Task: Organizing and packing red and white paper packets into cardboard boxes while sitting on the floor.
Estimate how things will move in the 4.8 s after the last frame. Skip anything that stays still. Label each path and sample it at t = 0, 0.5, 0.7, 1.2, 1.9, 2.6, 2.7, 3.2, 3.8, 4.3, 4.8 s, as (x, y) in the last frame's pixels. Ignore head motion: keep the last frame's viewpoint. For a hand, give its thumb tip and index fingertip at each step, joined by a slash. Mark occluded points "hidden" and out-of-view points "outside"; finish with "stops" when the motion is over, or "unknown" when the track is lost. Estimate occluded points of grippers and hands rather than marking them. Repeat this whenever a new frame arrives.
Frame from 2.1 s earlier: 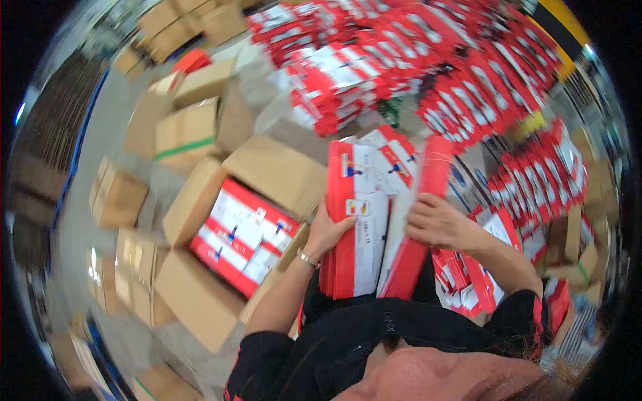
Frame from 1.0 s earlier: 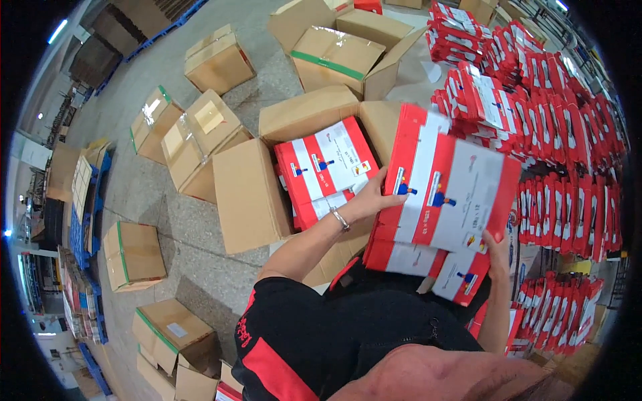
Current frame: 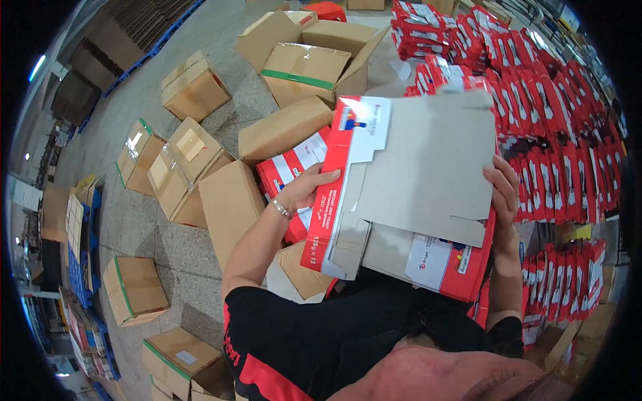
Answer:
bundle of red and white flat cartons: (403, 192) (305, 195) (291, 201) (310, 185) (315, 178) (321, 176) stops
bundle of red and white flat cartons: hidden hidden hidden hidden (551, 105) (551, 105) (551, 105) (551, 105) (551, 105) (541, 116) (544, 116)
left hand: (338, 171)/(346, 167) (272, 155)/(266, 150) (281, 159)/(266, 154) (301, 163)/(291, 142) (330, 170)/(326, 152) (471, 142)/(479, 134) (499, 137)/(504, 131) (528, 120)/(527, 124) (525, 130)/(534, 144) (518, 138)/(526, 145) (525, 138)/(534, 137)
right hand: (478, 191)/(484, 179) (339, 225)/(333, 217) (314, 233)/(309, 229) (350, 205)/(346, 207) (480, 243)/(485, 235) (473, 263)/(477, 257) (479, 260)/(482, 253) (499, 238)/(498, 233) (579, 122)/(580, 129) (567, 131)/(563, 140) (564, 130)/(560, 141)

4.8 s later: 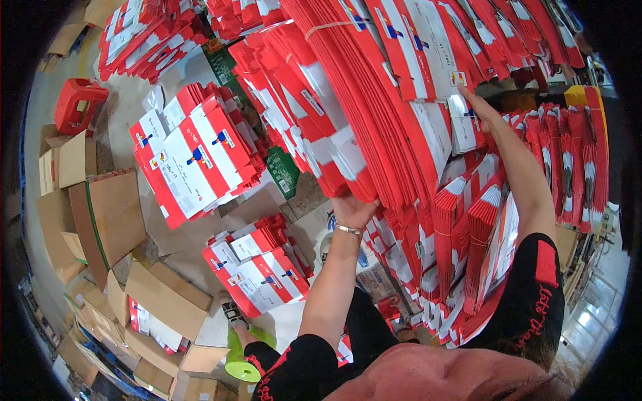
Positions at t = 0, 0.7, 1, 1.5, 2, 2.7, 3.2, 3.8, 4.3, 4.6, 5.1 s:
bundle of red and white flat cartons: (391, 85) (368, 72) (376, 65) (391, 63) (413, 78) (270, 153) (243, 379) (255, 341) (246, 346) (250, 361) outside
left hand: (329, 176)/(356, 158) (319, 145)/(282, 120) (368, 53)/(279, 16) (382, 34)/(353, 17) (407, 37)/(384, 18) (132, 201)/(161, 173) (197, 341)/(212, 330) (208, 333)/(212, 325) (202, 342)/(208, 332) (200, 330)/(213, 320) (232, 358)/(238, 347)
right hand: (457, 86)/(450, 100) (442, 78)/(439, 88) (436, 76)/(432, 77) (449, 73)/(438, 79) (468, 68)/(448, 84) (456, 194)/(478, 142) (291, 382)/(312, 356) (294, 347)/(301, 328) (283, 353)/(290, 332) (286, 383)/(297, 365) outside

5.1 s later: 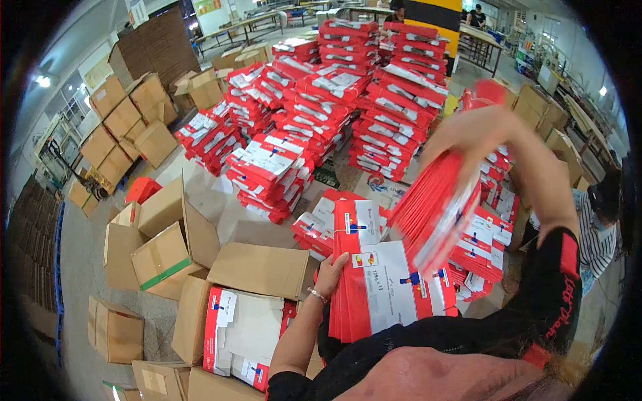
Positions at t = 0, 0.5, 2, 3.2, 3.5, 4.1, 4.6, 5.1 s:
bundle of red and white flat cartons: (401, 261) (400, 281) (330, 247) (400, 261) (412, 258) (403, 257) (394, 255) (389, 249)
left hand: (346, 254)/(349, 253) (358, 258)/(357, 251) (324, 296)/(293, 272) (395, 261)/(377, 241) (404, 259)/(387, 235) (380, 266)/(368, 241) (396, 268)/(374, 264) (374, 270)/(371, 253)
right hand: (463, 200)/(424, 178) (386, 276)/(373, 250) (390, 233)/(396, 209) (424, 227)/(412, 228) (409, 250)/(416, 225) (395, 252)/(403, 219) (387, 253)/(395, 219) (388, 250)/(396, 219)

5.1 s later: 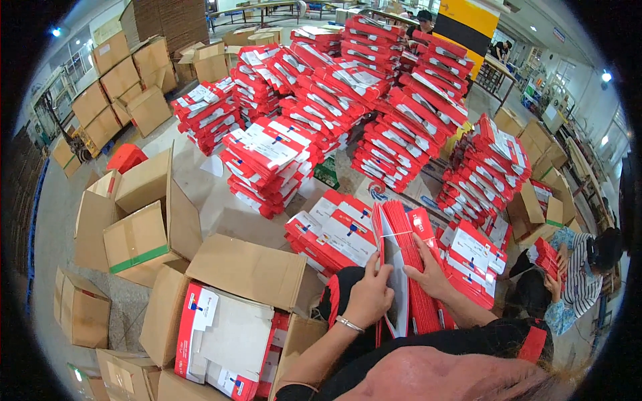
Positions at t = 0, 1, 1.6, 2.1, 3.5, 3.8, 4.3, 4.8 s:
left hand: (388, 289)/(388, 271) (375, 288)/(370, 267) (388, 292)/(382, 279) (390, 295)/(387, 279) (392, 297)/(383, 287) (403, 299)/(388, 287) (400, 300)/(389, 288) (392, 301)/(382, 288)

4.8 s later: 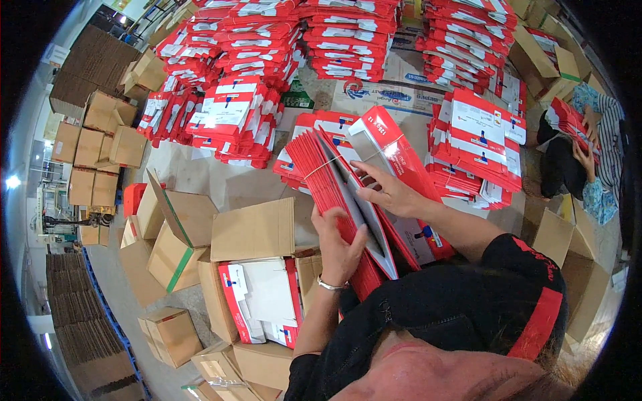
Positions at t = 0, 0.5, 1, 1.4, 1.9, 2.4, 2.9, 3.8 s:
bundle of red and white flat cartons: (366, 198) (364, 199) (366, 204) (356, 209) (354, 211) (349, 214) stops
left hand: (365, 227)/(348, 217) (366, 230)/(348, 219) (369, 234)/(361, 220) (375, 211)/(348, 181) (339, 220)/(330, 192) (353, 220)/(342, 220) (349, 222)/(338, 220) (361, 223)/(339, 219)
right hand: (358, 192)/(354, 163) (355, 196)/(351, 166) (406, 158)/(408, 143) (353, 195)/(356, 149) (356, 190)/(362, 148) (350, 196)/(355, 153) (345, 195)/(352, 153) (344, 197)/(348, 157)

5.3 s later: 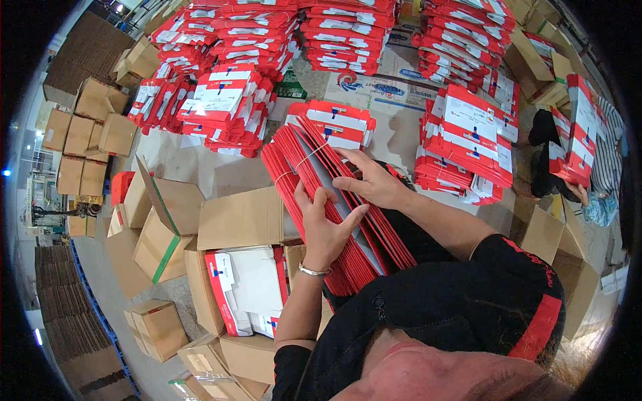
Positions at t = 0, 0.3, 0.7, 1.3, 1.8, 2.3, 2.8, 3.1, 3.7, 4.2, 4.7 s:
bundle of red and white flat cartons: (336, 205) (337, 205) (336, 203) (331, 206) (329, 209) (330, 212) (304, 190) (319, 226) (266, 284) (247, 296) (257, 291)
left hand: (356, 209)/(334, 202) (343, 211)/(327, 203) (357, 209)/(334, 203) (358, 210)/(335, 202) (352, 212)/(311, 178) (314, 221)/(287, 210) (282, 247)/(279, 234) (278, 264)/(277, 251) (253, 329)/(259, 317) (247, 337)/(250, 334) (259, 326)/(261, 328)
right hand: (335, 183)/(335, 148) (337, 184)/(337, 146) (336, 182)/(336, 146) (342, 178)/(336, 149) (354, 160)/(334, 131) (351, 201)/(346, 199) (360, 124)/(365, 118) (348, 172)/(349, 178) (258, 253)/(259, 247) (242, 274)/(229, 248) (261, 271)/(249, 251)

